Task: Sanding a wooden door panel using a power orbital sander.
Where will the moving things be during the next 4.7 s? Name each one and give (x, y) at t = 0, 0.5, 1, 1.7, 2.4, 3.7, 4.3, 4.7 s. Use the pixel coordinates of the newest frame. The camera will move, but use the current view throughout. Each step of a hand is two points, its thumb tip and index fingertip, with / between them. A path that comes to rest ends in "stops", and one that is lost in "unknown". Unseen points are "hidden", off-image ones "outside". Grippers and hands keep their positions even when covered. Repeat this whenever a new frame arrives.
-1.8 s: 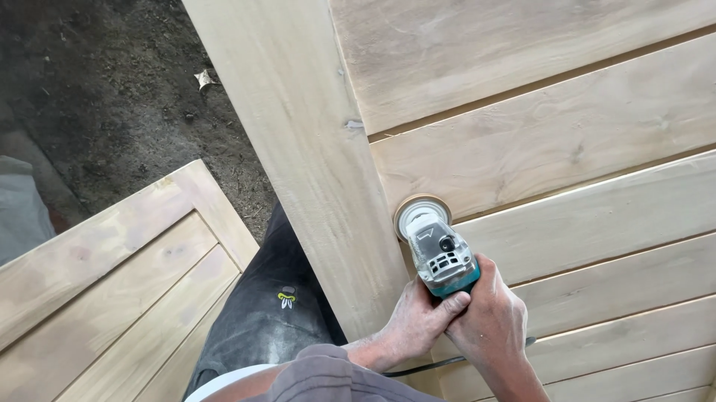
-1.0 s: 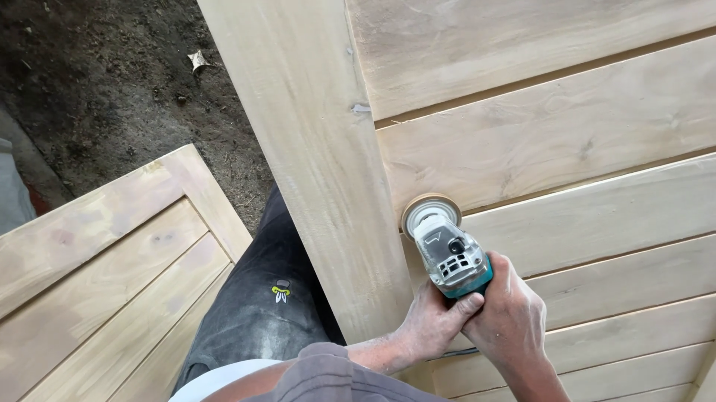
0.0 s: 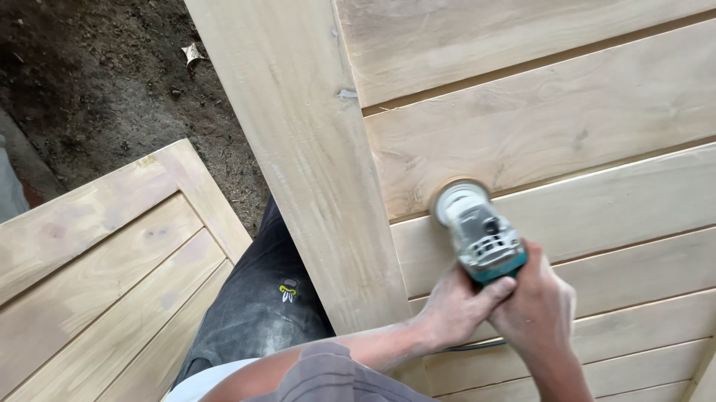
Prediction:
teal and silver corded power sander: (487, 243) (467, 248) (555, 215) outside (611, 193) (431, 209) (431, 208) (430, 240)
left hand: (512, 283)/(504, 254) (501, 283)/(494, 266) (591, 248)/(565, 223) outside/(659, 198) (642, 228)/(591, 206) (448, 243)/(448, 225) (446, 245)/(440, 223) (448, 274)/(446, 249)
right hand: (485, 279)/(518, 239) (475, 282)/(505, 241) (553, 245)/(591, 209) (684, 194)/outside (592, 222)/(640, 196) (425, 248)/(464, 203) (425, 249)/(464, 206) (426, 276)/(459, 233)

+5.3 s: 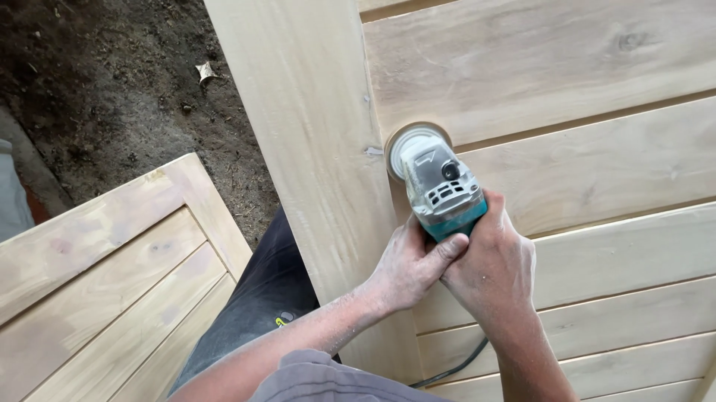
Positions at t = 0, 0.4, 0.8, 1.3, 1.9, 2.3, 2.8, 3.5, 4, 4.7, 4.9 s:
teal and silver corded power sander: (444, 194) (504, 174) (441, 193) (439, 94) (461, 250) (485, 249) (524, 232) (651, 196) outside outside outside
left hand: (465, 239)/(449, 214) (514, 220)/(486, 190) (458, 237)/(442, 205) (451, 139)/(440, 134) (484, 292)/(471, 254) (509, 295)/(493, 263) (557, 273)/(537, 250) (686, 234)/(631, 212) outside/(680, 191) outside outside/(714, 205)
right hand: (435, 237)/(481, 193) (487, 211)/(531, 190) (428, 236)/(472, 199) (426, 145)/(469, 110) (451, 288)/(492, 248) (476, 287)/(515, 250) (517, 271)/(561, 229) (632, 223)/(687, 199) (682, 197)/outside outside outside

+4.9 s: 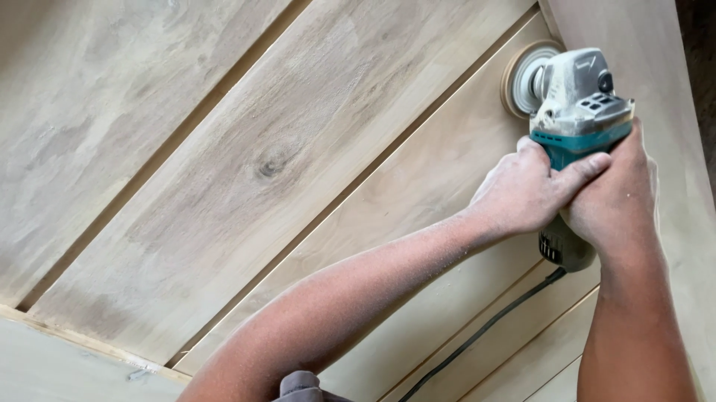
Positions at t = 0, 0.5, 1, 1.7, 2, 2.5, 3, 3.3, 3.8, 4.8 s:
teal and silver corded power sander: (576, 123) (541, 155) (443, 250) (259, 383) (283, 396) (382, 310) (525, 236) (609, 185) (623, 180) (392, 323)
left hand: (608, 162)/(540, 173) (569, 196)/(516, 188) (464, 307)/(442, 258) outside/(300, 366) outside/(325, 378) (414, 362)/(402, 308) (558, 292)/(523, 244) (641, 234)/(577, 211) (658, 228)/(584, 209) (413, 383)/(402, 331)
right hand: (548, 159)/(599, 123) (515, 189)/(567, 150) (435, 289)/(476, 253) outside/(287, 384) outside/(305, 398) (402, 351)/(414, 305) (519, 270)/(560, 229) (579, 226)/(641, 177) (600, 215)/(645, 178) (393, 364)/(420, 324)

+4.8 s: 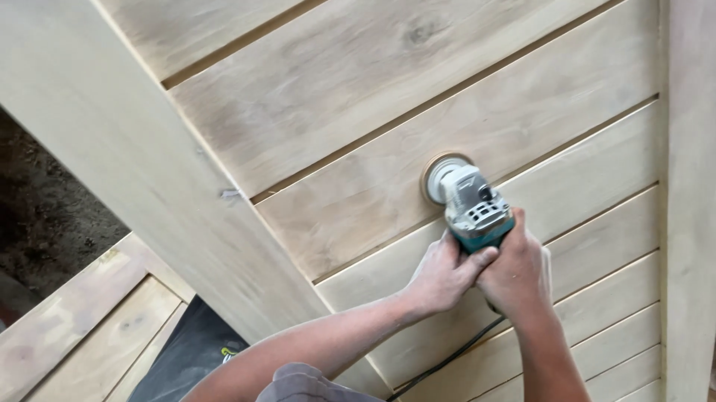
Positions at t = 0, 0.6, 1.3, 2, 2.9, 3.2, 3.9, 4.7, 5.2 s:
teal and silver corded power sander: (477, 212) (347, 266) (457, 219) (640, 149) (671, 162) (642, 167) (482, 218) (426, 225) (338, 224)
left hand: (493, 251)/(475, 230) (370, 304)/(372, 279) (478, 257)/(463, 238) (655, 182)/(603, 180) (694, 194)/(623, 192) (661, 200)/(598, 194) (506, 256)/(485, 233) (449, 261)/(440, 240) (372, 253)/(371, 233)
right hand: (468, 247)/(502, 214) (361, 305)/(379, 260) (458, 256)/(490, 217) (610, 174)/(664, 153) (641, 186)/(685, 164) (608, 191)/(655, 169) (483, 251)/(513, 215) (430, 258)/(456, 222) (359, 261)/(375, 218)

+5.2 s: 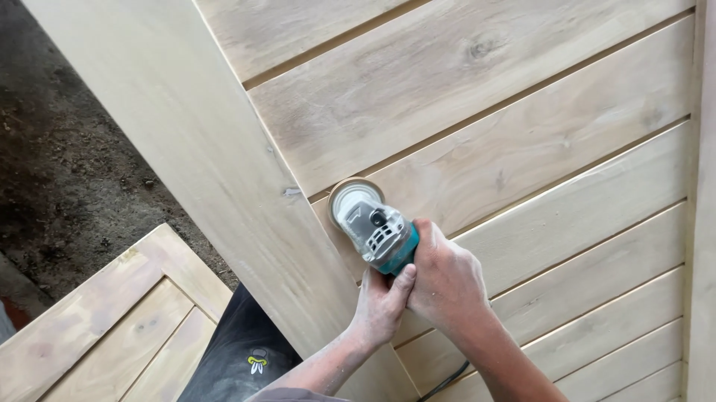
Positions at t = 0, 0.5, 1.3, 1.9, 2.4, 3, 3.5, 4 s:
teal and silver corded power sander: (379, 236) (501, 188) (501, 251) (393, 282) (420, 343) (411, 281) (481, 245) (556, 201)
left hand: (415, 264)/(409, 244) (527, 218)/(500, 197) (520, 289)/(490, 263) (416, 319)/(408, 299) (442, 382)/(432, 356) (441, 315)/(428, 292) (512, 275)/(486, 263) (591, 224)/(554, 217)
right hand: (401, 272)/(418, 230) (497, 218)/(530, 186) (494, 282)/(521, 264) (396, 320)/(424, 285) (424, 377)/(448, 343) (429, 317)/(447, 285) (488, 276)/(512, 245) (554, 230)/(583, 206)

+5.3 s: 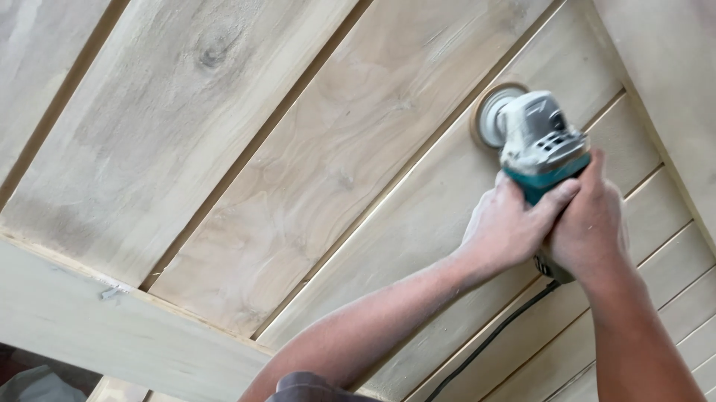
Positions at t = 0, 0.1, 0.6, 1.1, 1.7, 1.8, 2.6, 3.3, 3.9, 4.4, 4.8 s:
teal and silver corded power sander: (541, 154) (522, 181) (556, 144) (595, 106) (600, 71) (608, 83) (577, 210) (430, 340) outside outside (289, 384)
left hand: (574, 186)/(524, 178) (559, 213)/(517, 196) (594, 178)/(543, 169) (635, 134)/(564, 144) (639, 103)/(565, 124) (651, 116)/(576, 132) (612, 252)/(554, 236) (454, 389)/(439, 344) outside outside outside/(332, 384)
right hand: (534, 183)/(572, 158) (525, 210)/(557, 175) (556, 179)/(596, 147) (580, 142)/(628, 117) (587, 115)/(630, 86) (593, 127)/(639, 96) (568, 238)/(605, 218) (431, 370)/(460, 340) outside outside outside/(330, 386)

